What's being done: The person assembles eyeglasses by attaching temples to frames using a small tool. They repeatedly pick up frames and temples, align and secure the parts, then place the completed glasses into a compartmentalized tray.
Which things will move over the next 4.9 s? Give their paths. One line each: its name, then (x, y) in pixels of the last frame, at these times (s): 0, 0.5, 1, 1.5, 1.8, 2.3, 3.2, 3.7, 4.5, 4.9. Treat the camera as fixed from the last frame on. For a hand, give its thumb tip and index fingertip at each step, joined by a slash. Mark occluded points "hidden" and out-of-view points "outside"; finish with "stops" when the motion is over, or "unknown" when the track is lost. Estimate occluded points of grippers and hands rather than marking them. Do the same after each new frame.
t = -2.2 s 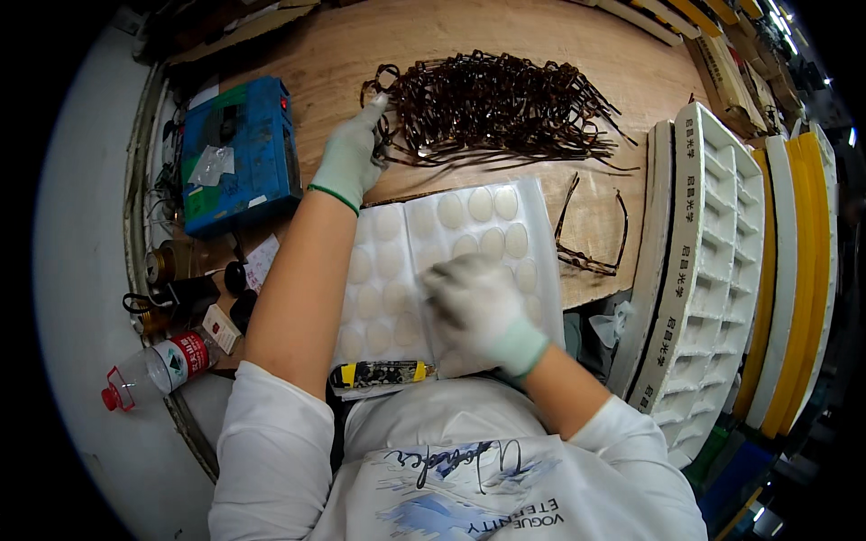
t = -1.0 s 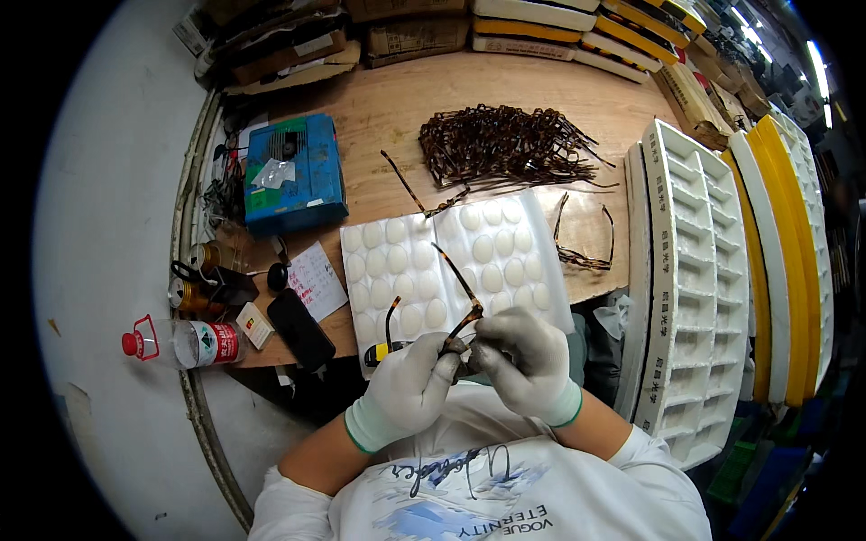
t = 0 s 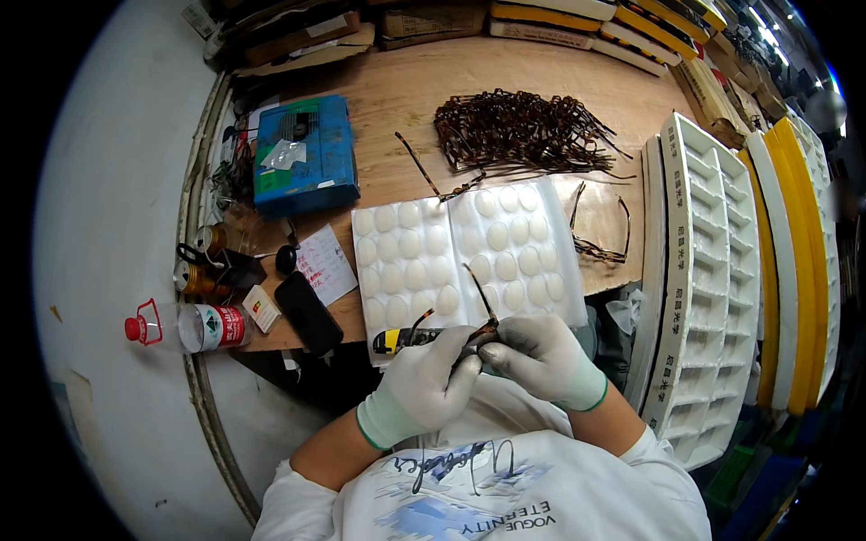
tortoiseshell eyeglass frame: (476, 338) (514, 308) (541, 278) (489, 325) (484, 336) (481, 330) (482, 350) (478, 349) (492, 367) (486, 345)
left hand: (473, 359)/(477, 333) (481, 262)/(479, 249) (483, 292)/(490, 278) (469, 339)/(473, 314) (473, 354)/(481, 337) (477, 341)/(478, 336) (487, 364)/(489, 348) (476, 365)/(485, 352) (488, 382)/(501, 371) (485, 363)/(487, 348)
right hand: (488, 352)/(483, 350) (554, 332)/(569, 335) (548, 324)/(549, 267) (498, 356)/(483, 343) (499, 361)/(480, 353) (495, 351)/(488, 342) (502, 370)/(502, 358) (494, 375)/(489, 360) (508, 386)/(501, 370) (506, 367)/(504, 351)

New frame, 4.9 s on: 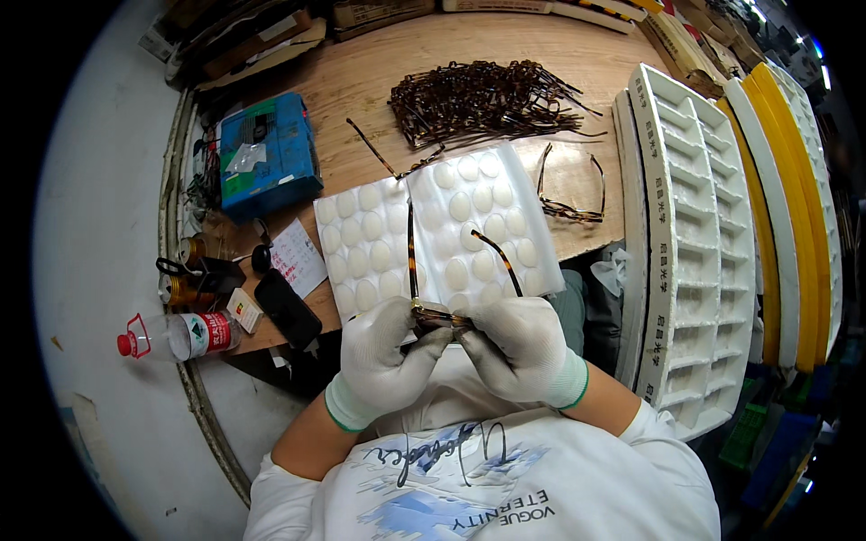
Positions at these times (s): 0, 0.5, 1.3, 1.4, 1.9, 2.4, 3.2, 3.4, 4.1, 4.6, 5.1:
tortoiseshell eyeglass frame: (441, 318) (457, 312) (579, 214) hidden hidden hidden hidden hidden hidden hidden hidden
stack of tortoiseshell eyeglasses: (571, 208) (571, 208) (573, 208) (569, 218) (486, 290) (470, 297) (674, 101) (663, 91) (657, 97) (671, 103) (671, 103)
tortoiseshell eyeglass frame: (414, 168) (414, 168) (414, 168) (414, 168) (414, 168) (414, 168) (414, 168) (414, 168) (414, 168) (409, 174) (377, 130)
left hand: (442, 337)/(442, 321) (455, 321)/(445, 310) (438, 305)/(437, 288) (450, 294)/(450, 274) (484, 288)/(508, 285) (467, 295)/(496, 293) (444, 261)/(454, 264) (444, 256)/(450, 267) (469, 255)/(467, 266) (398, 191)/(389, 184) (370, 132)/(362, 134)
right hand: (465, 340)/(460, 323) (484, 323)/(460, 297) (586, 228)/(581, 202) (584, 243)/(572, 212) (494, 326)/(473, 293) (489, 329)/(478, 318) (677, 125)/(671, 107) (673, 113)/(665, 96) (666, 128)/(654, 97) (709, 213)/(716, 210) (684, 163)/(690, 150)

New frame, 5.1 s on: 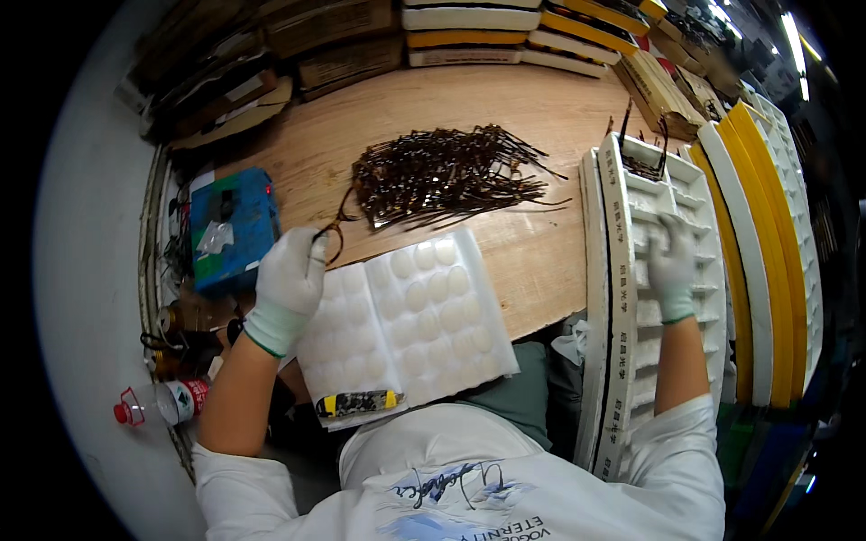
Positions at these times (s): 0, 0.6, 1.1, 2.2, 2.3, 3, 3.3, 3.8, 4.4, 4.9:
tortoiseshell eyeglass frame: (332, 233) (279, 434) (277, 385) (380, 391) (380, 391) (423, 386) (444, 334) (450, 323) (418, 361) (423, 352)
left hand: (323, 238)/(317, 237) (292, 452)/(286, 436) (280, 399)/(290, 384) (364, 411)/(371, 403) (364, 413)/(371, 403) (411, 401)/(414, 383) (409, 264)/(392, 252) (407, 326)/(408, 312) (391, 385)/(403, 370) (394, 388)/(403, 371)
right hand: (652, 235)/(658, 220) (334, 292)/(344, 270) (372, 405)/(368, 397) (390, 410)/(395, 404) (390, 412)/(395, 406) (432, 393)/(430, 358) (484, 356)/(488, 357) (449, 357)/(445, 312) (415, 387)/(406, 380) (418, 385)/(411, 375)

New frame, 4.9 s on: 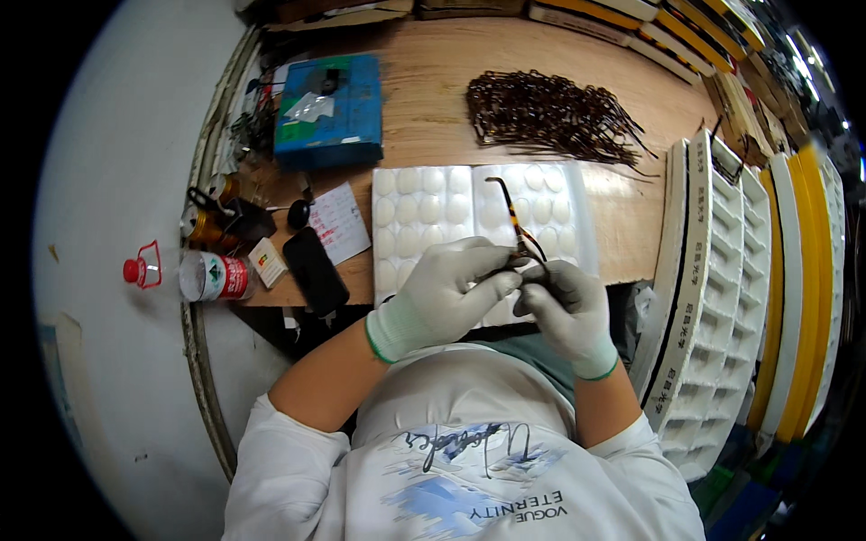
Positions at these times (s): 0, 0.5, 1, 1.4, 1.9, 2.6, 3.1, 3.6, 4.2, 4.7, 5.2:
tortoiseshell eyeglass frame: (528, 260) (520, 270) (618, 230) stops
tortoiseshell eyeglass frame: hidden hidden hidden (443, 124) (390, 95) (451, 247) (492, 313) (519, 295) (581, 283) (627, 213) (545, 249)
left hand: (507, 281)/(518, 266) (514, 259)/(520, 246) (479, 113)/(456, 110) (455, 120)/(441, 123) (399, 106)/(392, 108) (434, 287)/(440, 262) (475, 341)/(481, 325) (499, 319)/(502, 303) (551, 253)/(552, 246) (531, 173)/(525, 162) (535, 248)/(533, 235)
right hand: (526, 287)/(518, 276) (550, 282)/(538, 263) (607, 174)/(622, 165) (554, 118)/(586, 112) (418, 191)/(427, 171) (464, 280)/(471, 249) (508, 322)/(492, 319) (529, 317)/(528, 307) (585, 290)/(590, 272) (619, 260)/(641, 211) (555, 286)/(539, 277)

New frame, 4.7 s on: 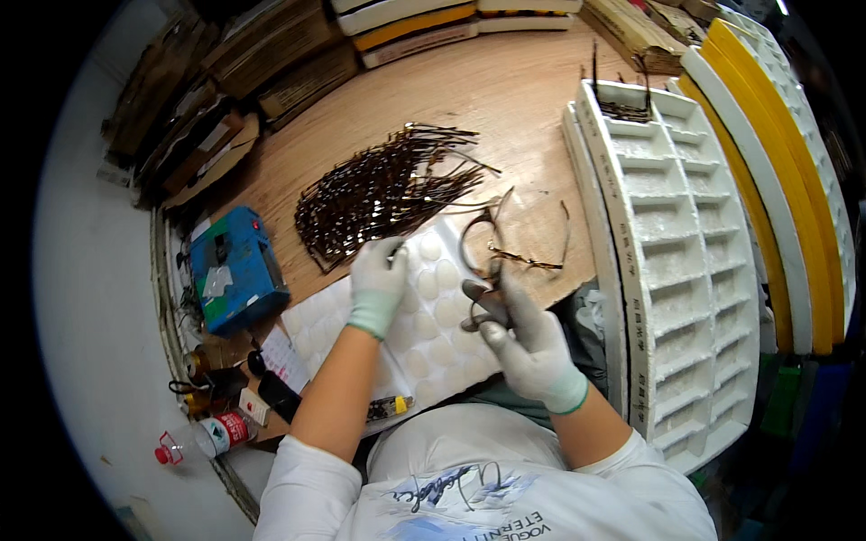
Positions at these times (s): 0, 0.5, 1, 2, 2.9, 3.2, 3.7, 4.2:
tortoiseshell eyeglass frame: (484, 273) (407, 362) (393, 400) (473, 421) (496, 424) (496, 420) (421, 437) (384, 472)
white compartment tray: (677, 257) (677, 257) (677, 257) (677, 257) (700, 336) (701, 352) (696, 332) (692, 290)
left hand: (407, 251)/(400, 240) (389, 364)/(390, 346) (381, 400)/(386, 394) (417, 405)/(425, 394) (460, 413)/(469, 402) (464, 414)/(472, 405) (391, 438)/(397, 427) (366, 474)/(369, 465)
right hand: (493, 327)/(501, 261) (427, 386)/(416, 378) (413, 410)/(405, 398) (600, 476)/(596, 472) (623, 493)/(624, 481) (585, 512)/(578, 506) (631, 342)/(652, 312) (501, 399)/(510, 344)

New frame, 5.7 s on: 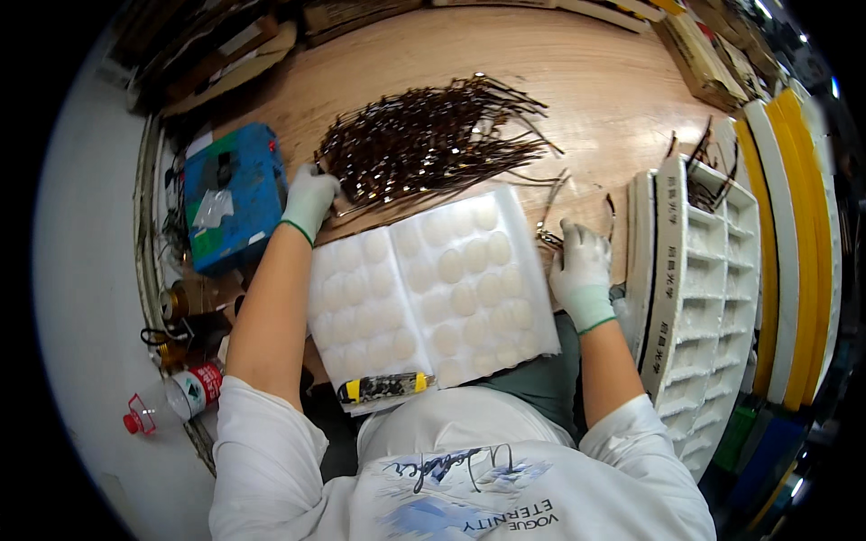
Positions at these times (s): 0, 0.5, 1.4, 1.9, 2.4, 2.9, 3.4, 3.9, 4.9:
tortoiseshell eyeglass frame: (329, 183) (226, 290) (446, 397) (416, 377) (421, 391) (417, 405) (454, 389) (558, 274) (438, 391)
left hand: (334, 179)/(328, 174) (254, 316)/(240, 287) (439, 419)/(442, 398) (411, 404)/(421, 394) (411, 417)/(418, 408) (415, 428)/(416, 416) (449, 405)/(448, 386) (485, 214)/(472, 197) (420, 414)/(417, 386)
right hand: (554, 254)/(555, 225) (312, 277)/(322, 258) (464, 416)/(468, 406) (432, 385)/(428, 385) (436, 404)/(434, 400) (441, 422)/(445, 409) (472, 388)/(485, 360) (586, 315)/(582, 323) (451, 423)/(435, 406)

